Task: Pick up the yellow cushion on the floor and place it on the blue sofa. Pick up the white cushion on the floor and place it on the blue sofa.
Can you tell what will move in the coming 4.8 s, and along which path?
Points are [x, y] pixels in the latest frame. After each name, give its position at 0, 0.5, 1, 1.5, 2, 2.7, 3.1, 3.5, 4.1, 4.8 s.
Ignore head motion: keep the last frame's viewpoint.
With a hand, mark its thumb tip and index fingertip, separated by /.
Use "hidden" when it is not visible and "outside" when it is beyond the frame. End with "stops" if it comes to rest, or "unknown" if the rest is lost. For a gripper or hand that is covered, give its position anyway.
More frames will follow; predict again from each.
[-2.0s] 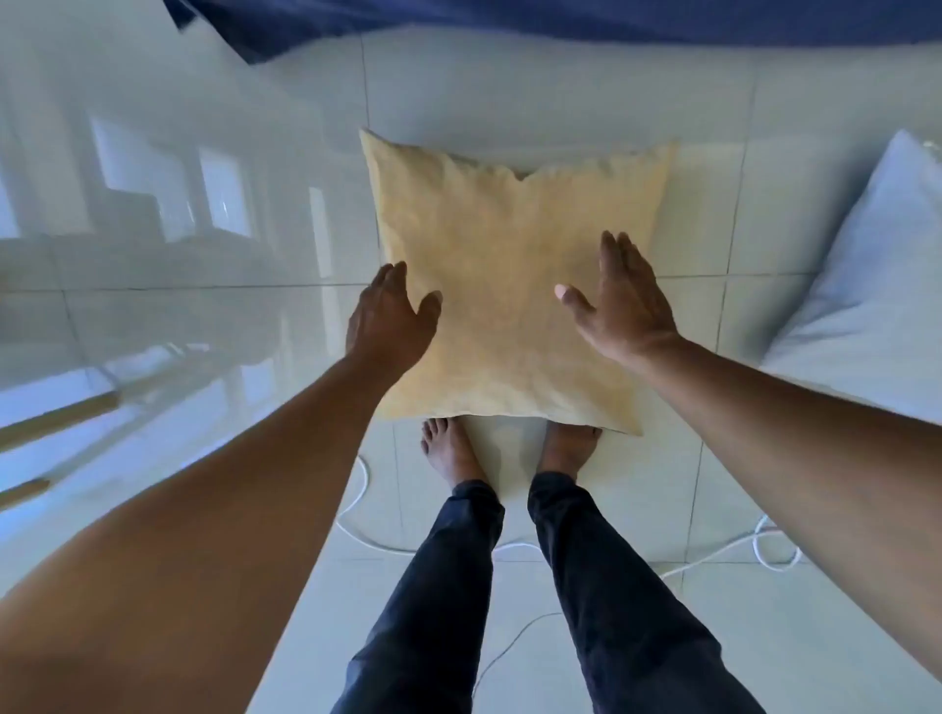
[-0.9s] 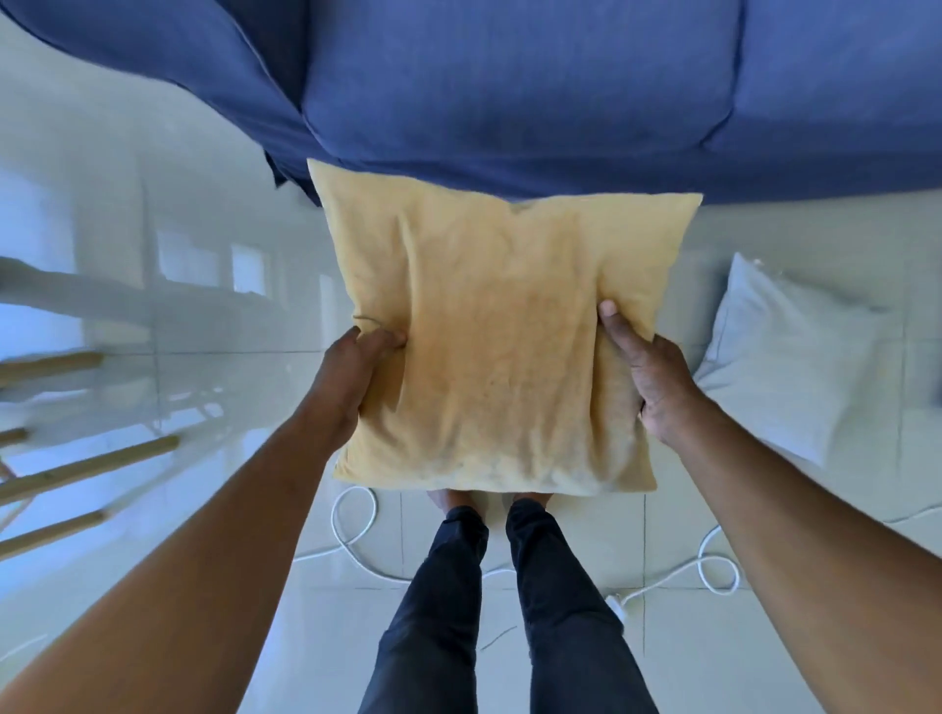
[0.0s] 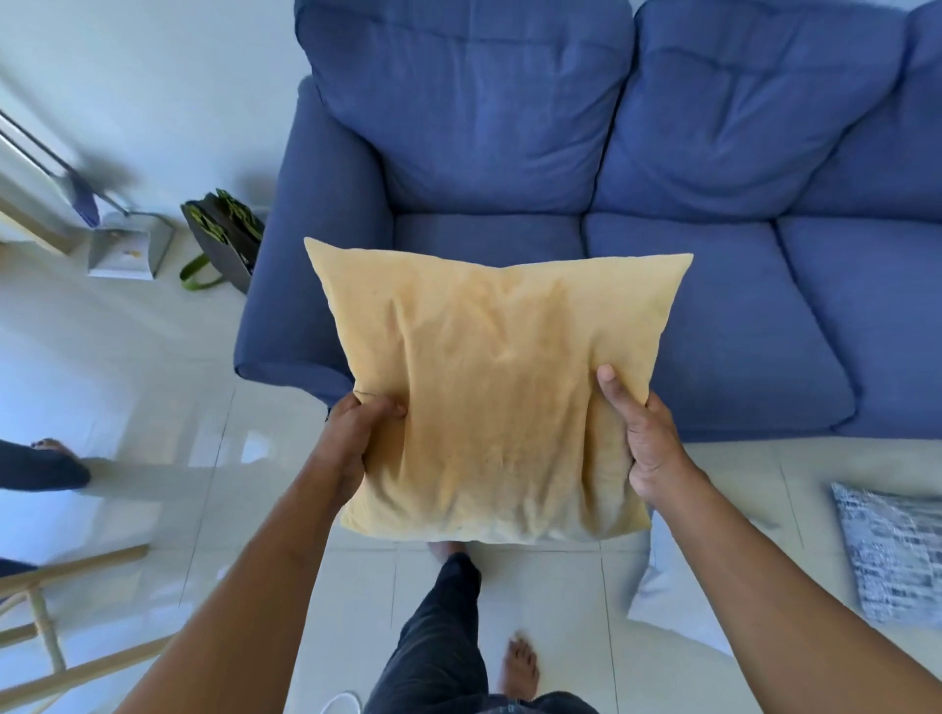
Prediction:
yellow cushion: [497, 397] [484, 299] [488, 240] [491, 198] [490, 212] [486, 214] [460, 210] stops
left hand: [405, 415]/[405, 391] [383, 271]/[391, 259] [421, 177]/[417, 174] [435, 152]/[424, 144] [408, 98]/[404, 97] [383, 54]/[382, 77] [448, 114]/[443, 118] [611, 204]/[604, 185] [835, 436]/[852, 399] [820, 526]/[829, 508]
right hand: [602, 370]/[597, 360] [548, 199]/[559, 215] [545, 131]/[560, 142] [534, 136]/[552, 139] [556, 94]/[569, 102] [585, 73]/[584, 81] [596, 140]/[607, 157] [681, 245]/[717, 253] [892, 512]/[935, 542] [820, 613]/[839, 650]

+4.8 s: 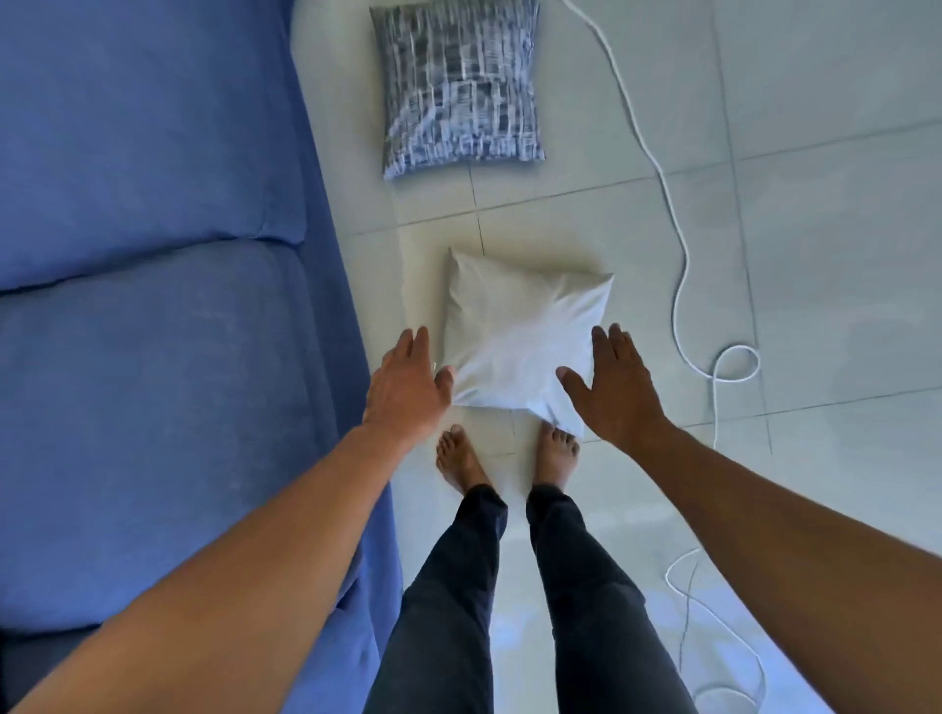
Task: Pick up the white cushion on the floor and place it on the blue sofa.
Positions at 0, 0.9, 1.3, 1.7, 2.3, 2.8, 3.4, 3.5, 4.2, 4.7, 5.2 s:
white cushion: [520, 336] [521, 328] [495, 278] [390, 270] outside outside outside outside outside outside outside
left hand: [445, 362]/[415, 324] [475, 301]/[464, 314] [388, 259]/[385, 270] [112, 345]/[161, 347] outside outside outside outside outside outside outside
right hand: [563, 368]/[602, 328] [556, 294]/[572, 311] [561, 198]/[584, 205] [511, 22]/[508, 102] outside outside outside outside outside outside outside

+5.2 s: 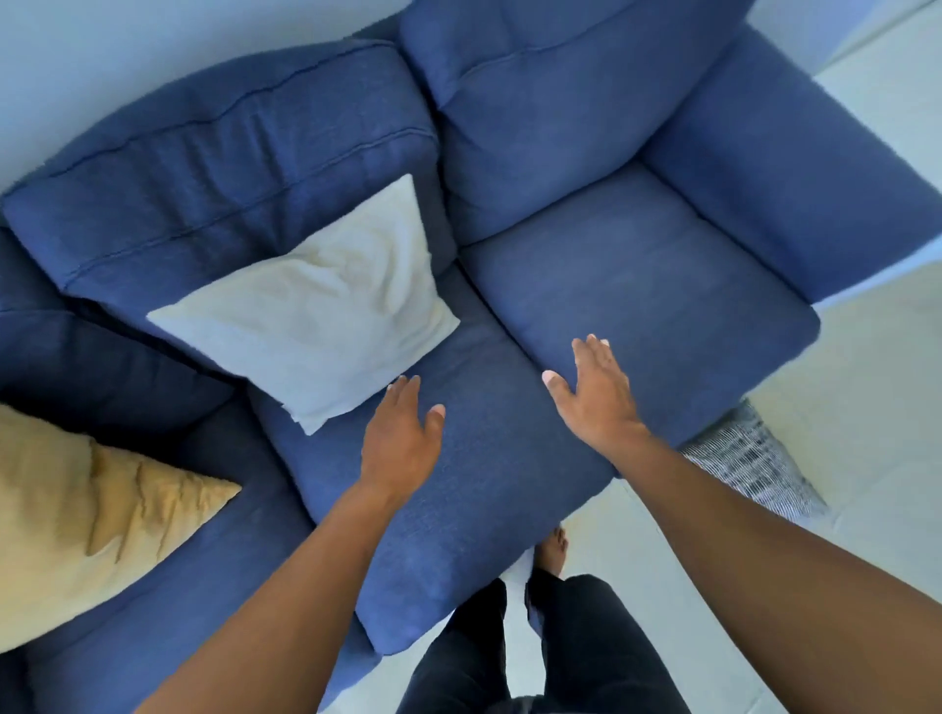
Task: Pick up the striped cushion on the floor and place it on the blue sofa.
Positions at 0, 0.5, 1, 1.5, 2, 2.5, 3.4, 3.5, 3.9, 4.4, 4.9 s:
black and white striped cushion: [754, 464] [754, 464] [754, 464] [754, 464] [754, 464] [752, 481] outside outside outside [773, 170] [649, 120]
left hand: [436, 405]/[410, 377] [719, 464]/[697, 407] [928, 543]/[912, 483] [932, 489]/[928, 444] [794, 465]/[786, 437] [752, 440]/[722, 435] outside/[929, 390] outside/[933, 371] [859, 301]/[849, 285] [717, 195]/[699, 175] [617, 162]/[588, 156]
right hand: [552, 371]/[581, 341] [811, 496]/[850, 472] outside outside [839, 509]/[860, 514] [801, 495]/[789, 516] outside outside outside [843, 155]/[858, 130] [710, 99]/[711, 78]

